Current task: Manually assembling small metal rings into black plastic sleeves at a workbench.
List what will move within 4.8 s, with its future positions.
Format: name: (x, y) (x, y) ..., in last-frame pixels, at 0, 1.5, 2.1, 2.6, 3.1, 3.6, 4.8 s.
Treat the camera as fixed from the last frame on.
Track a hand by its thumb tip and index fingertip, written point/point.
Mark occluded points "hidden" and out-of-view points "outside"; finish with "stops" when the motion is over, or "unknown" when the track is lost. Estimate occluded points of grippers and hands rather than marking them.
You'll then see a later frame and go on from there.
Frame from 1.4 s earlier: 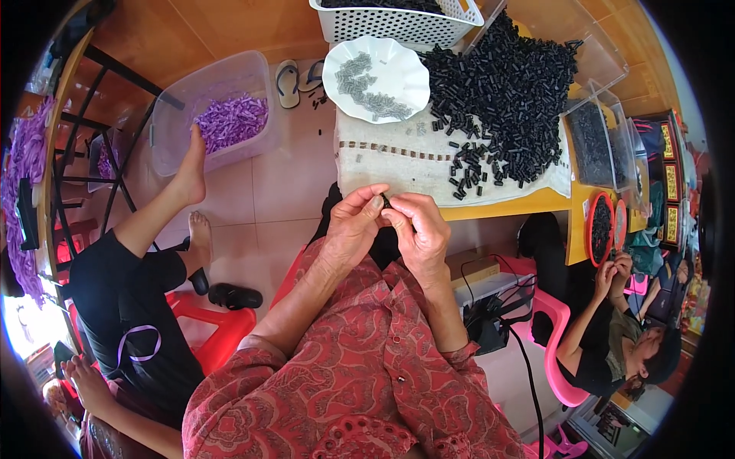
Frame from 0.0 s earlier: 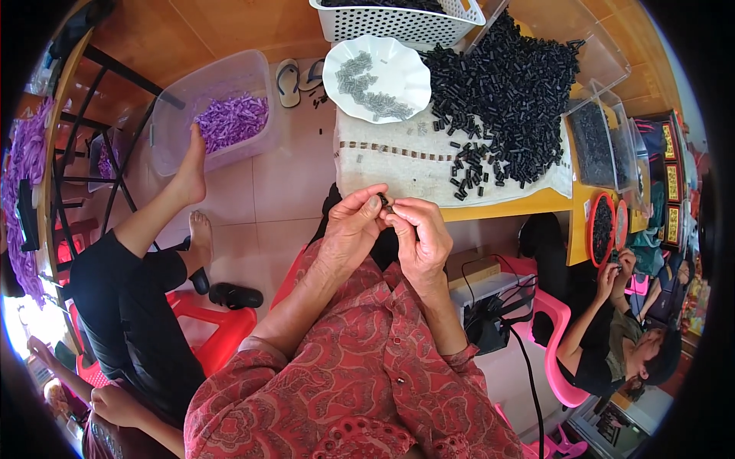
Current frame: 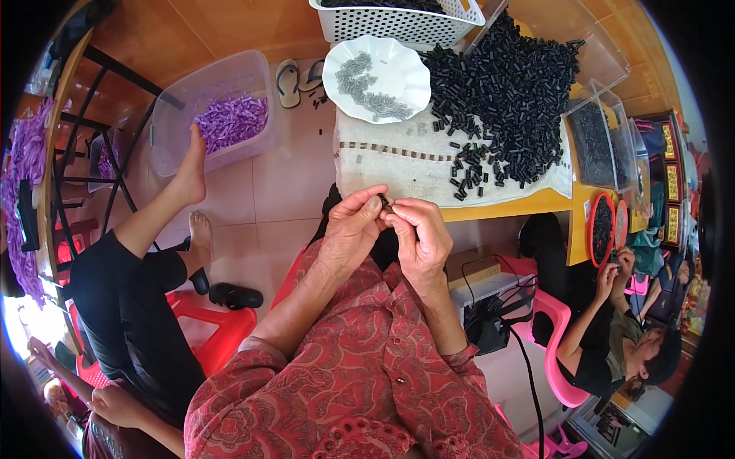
black plastic sleeve: (384, 201) (384, 203) (384, 204) (385, 206) (387, 205) (388, 207) (392, 214)
left hand: (371, 201)/(382, 186) (374, 204)/(383, 189) (374, 204)/(383, 190) (373, 204)/(384, 191) (376, 204)/(385, 191) (376, 207)/(387, 191) (386, 233)/(393, 200)

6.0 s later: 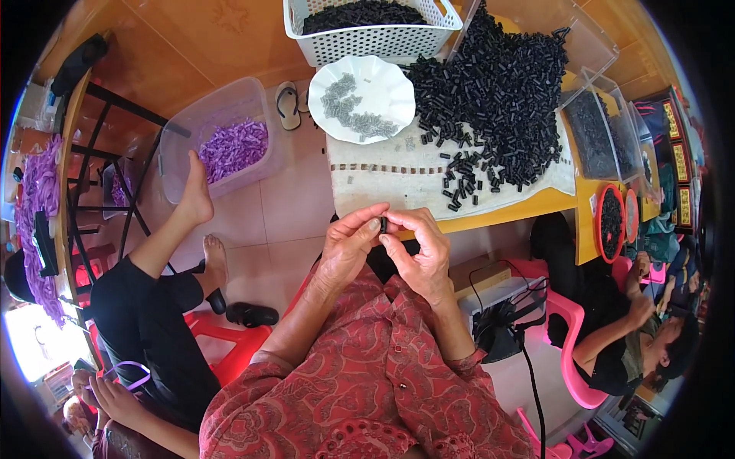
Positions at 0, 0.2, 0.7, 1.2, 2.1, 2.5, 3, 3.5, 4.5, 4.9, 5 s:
small coiled metal ring: hidden hidden hidden hidden hidden hidden hidden (392, 193) (400, 217) stops
left hand: (374, 223)/(384, 204) (376, 223)/(385, 204) (380, 158)/(384, 149) (369, 21)/(373, 30) (346, 187)/(344, 183) (355, 180)/(354, 176) (368, 173)/(366, 168) (387, 190)/(394, 192) (395, 218)/(399, 220) stops
right hand: (389, 236)/(394, 216) (390, 233)/(394, 213) (404, 224)/(408, 210) (400, 226)/(400, 219) (390, 230)/(391, 223) (390, 231)/(391, 223) (393, 230)/(394, 224) (408, 216)/(410, 207) (407, 221)/(405, 215) stops

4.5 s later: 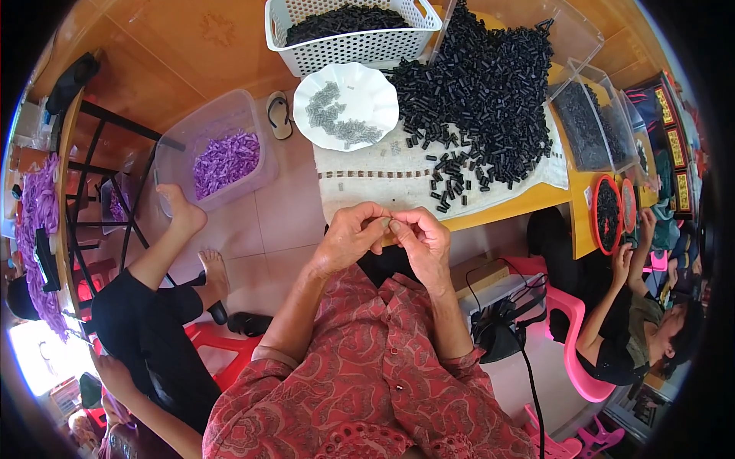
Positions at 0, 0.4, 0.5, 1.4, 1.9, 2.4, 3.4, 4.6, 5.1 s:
small coiled metal ring: (389, 220) (388, 218) (389, 219) (395, 221) (395, 226) (393, 223) (395, 220) (396, 219) (383, 205)
left hand: (384, 222)/(389, 224) (383, 221)/(388, 221) (383, 221)/(389, 220) (387, 224)/(394, 219) (389, 228)/(392, 228) (388, 225)/(386, 222) (389, 223)/(390, 221) (390, 223)/(393, 216) (370, 208)/(374, 200)
right hand: (396, 224)/(394, 218) (395, 225)/(393, 219) (396, 225)/(393, 218) (399, 225)/(400, 215) (398, 230)/(401, 222) (397, 226)/(398, 221) (403, 222)/(399, 216) (401, 222)/(401, 215) (391, 204)/(390, 197)

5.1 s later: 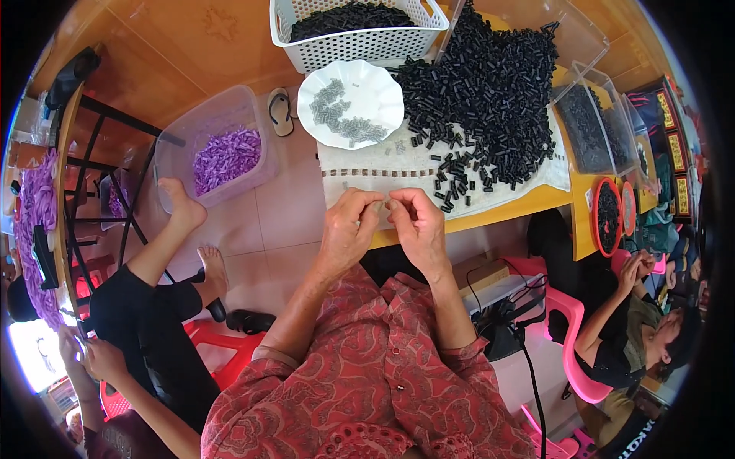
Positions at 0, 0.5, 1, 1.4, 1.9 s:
left hand: (375, 207)/(379, 200) (339, 191)/(338, 182) (352, 197)/(350, 186) (373, 178)/(367, 169) (374, 170)/(370, 166)
right hand: (395, 203)/(394, 197) (395, 157)/(397, 154) (406, 172)/(405, 165) (403, 190)/(402, 182) (400, 191)/(399, 182)

